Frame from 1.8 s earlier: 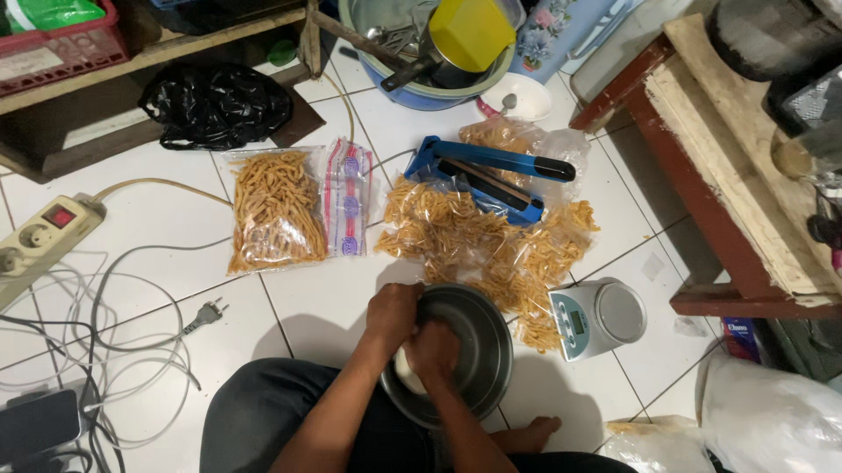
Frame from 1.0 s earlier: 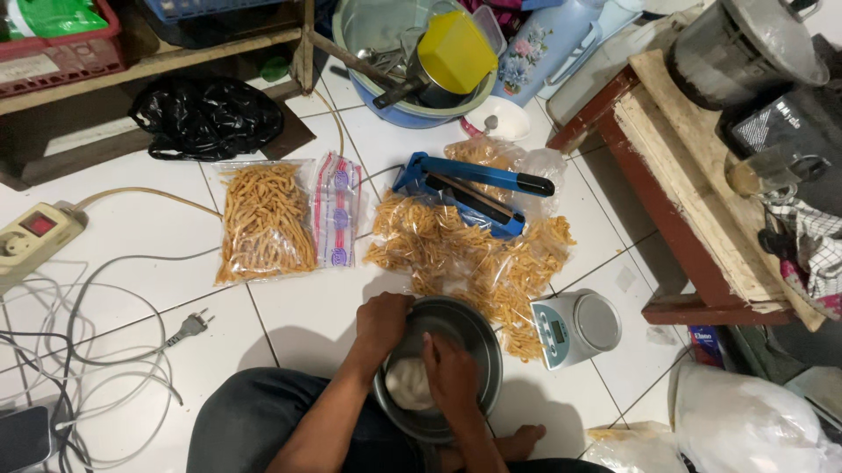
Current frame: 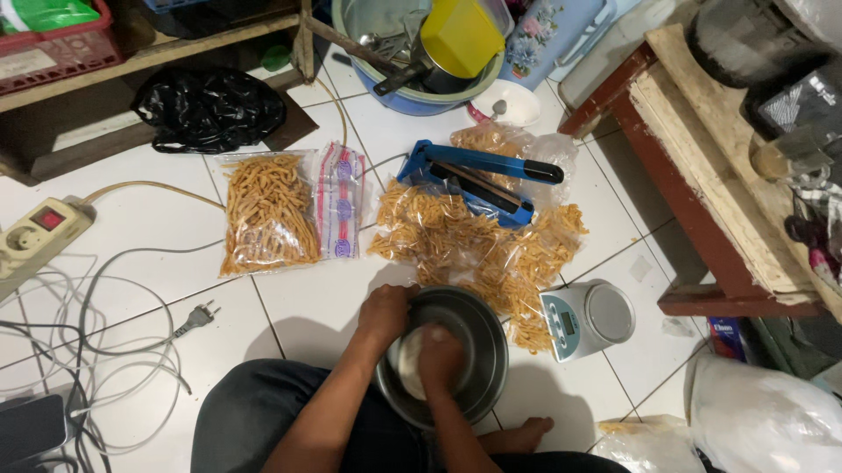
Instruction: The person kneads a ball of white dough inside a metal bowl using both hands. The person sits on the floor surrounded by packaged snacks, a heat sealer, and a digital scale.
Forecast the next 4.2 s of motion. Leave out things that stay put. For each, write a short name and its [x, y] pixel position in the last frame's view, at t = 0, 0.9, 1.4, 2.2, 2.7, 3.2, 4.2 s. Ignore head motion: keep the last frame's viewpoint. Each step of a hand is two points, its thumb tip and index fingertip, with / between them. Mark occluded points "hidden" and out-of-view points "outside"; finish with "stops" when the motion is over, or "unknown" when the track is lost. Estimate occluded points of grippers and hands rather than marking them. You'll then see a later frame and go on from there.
right hand: [428, 327]/[426, 338] [393, 366]/[408, 346] [412, 337]/[412, 338] [400, 345]/[409, 321] [407, 325]/[409, 330] [462, 327]/[455, 325] [400, 348]/[404, 359]

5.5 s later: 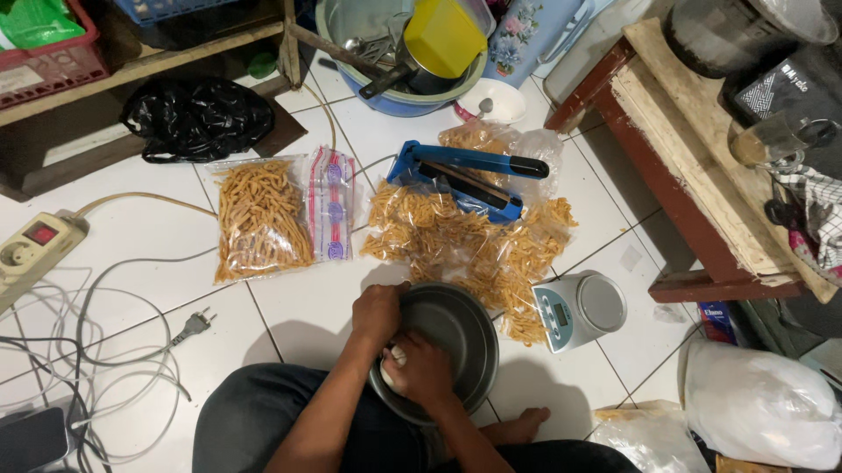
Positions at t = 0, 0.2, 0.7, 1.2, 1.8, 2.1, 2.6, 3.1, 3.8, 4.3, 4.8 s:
white dough ball: [396, 364] [392, 358] [396, 366] [400, 361] [410, 361] [399, 367] [396, 360] [399, 364] [418, 360] [403, 366] [396, 358]
left hand: [389, 305]/[410, 284] [393, 302]/[409, 291] [393, 307]/[412, 287] [392, 308]/[414, 288] [393, 301]/[411, 286] [396, 300]/[412, 288] [394, 302]/[411, 287] [400, 305]/[411, 297] [396, 303]/[407, 297] [393, 300]/[409, 293] [394, 304]/[399, 301]
right hand: [385, 355]/[389, 343] [381, 355]/[394, 342] [397, 329]/[401, 339] [401, 312]/[407, 319] [432, 320]/[414, 334] [395, 339]/[401, 326] [386, 341]/[398, 346] [404, 324]/[403, 330] [414, 337]/[431, 325] [391, 360]/[401, 352] [391, 344]/[401, 347]

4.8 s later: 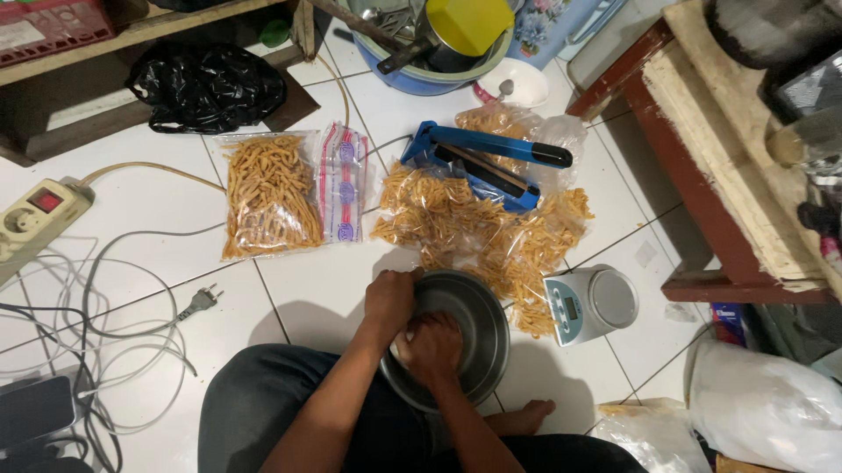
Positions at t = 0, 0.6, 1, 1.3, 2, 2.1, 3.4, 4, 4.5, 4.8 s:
white dough ball: [405, 346] [407, 339] [417, 331] [423, 326] [409, 342] [409, 338] [423, 338] stops
left hand: [406, 291]/[410, 288] [406, 290]/[418, 279] [406, 284]/[422, 273] [401, 288]/[411, 280] [401, 286]/[418, 271] [402, 290]/[419, 269] [412, 283]/[416, 271] [412, 284]/[413, 273] stops
right hand: [400, 331]/[410, 334] [410, 322]/[416, 323] [435, 293]/[430, 304] [423, 302]/[433, 284] [390, 335]/[413, 301] [392, 328]/[415, 298] [433, 309]/[435, 304] [431, 319]/[427, 314] [431, 324]/[425, 321] [419, 328]/[422, 327]

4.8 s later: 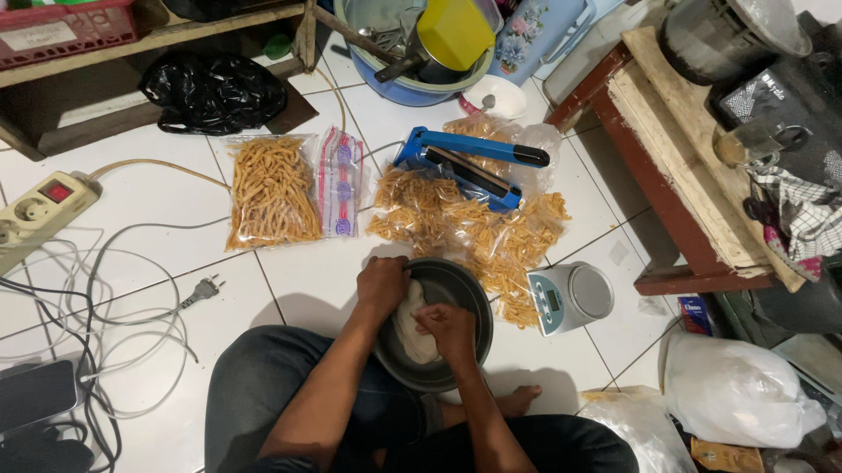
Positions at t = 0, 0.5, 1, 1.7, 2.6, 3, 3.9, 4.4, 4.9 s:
white dough ball: [414, 325] [414, 324] [415, 324] [423, 330] [426, 326] [401, 329] [428, 312] [415, 326] [404, 326]
right hand: [414, 313]/[416, 313] [415, 317]/[412, 311] [415, 311]/[416, 300] [406, 324]/[415, 297] [444, 296]/[443, 310] [389, 319]/[398, 313] [436, 294]/[440, 286] [405, 320]/[416, 315] [388, 328]/[407, 313]

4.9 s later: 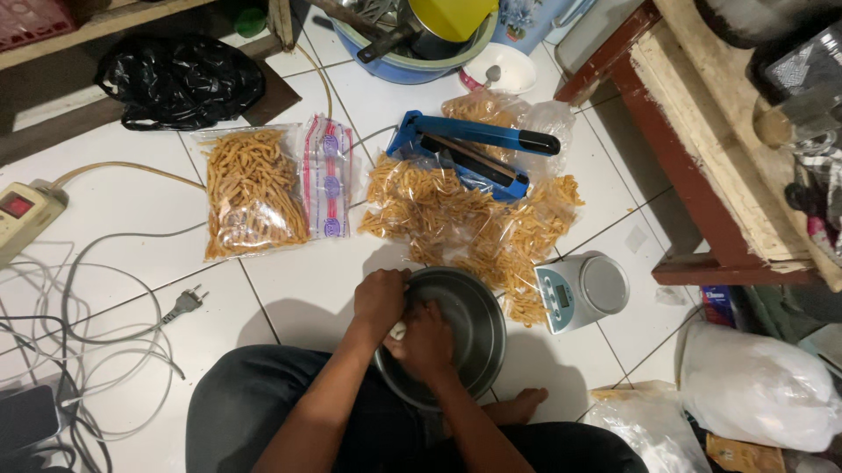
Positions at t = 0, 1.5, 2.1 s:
white dough ball: [400, 334] [395, 347] [421, 318]
right hand: [383, 337]/[403, 319] [384, 340]/[391, 331] [443, 280]/[439, 282]

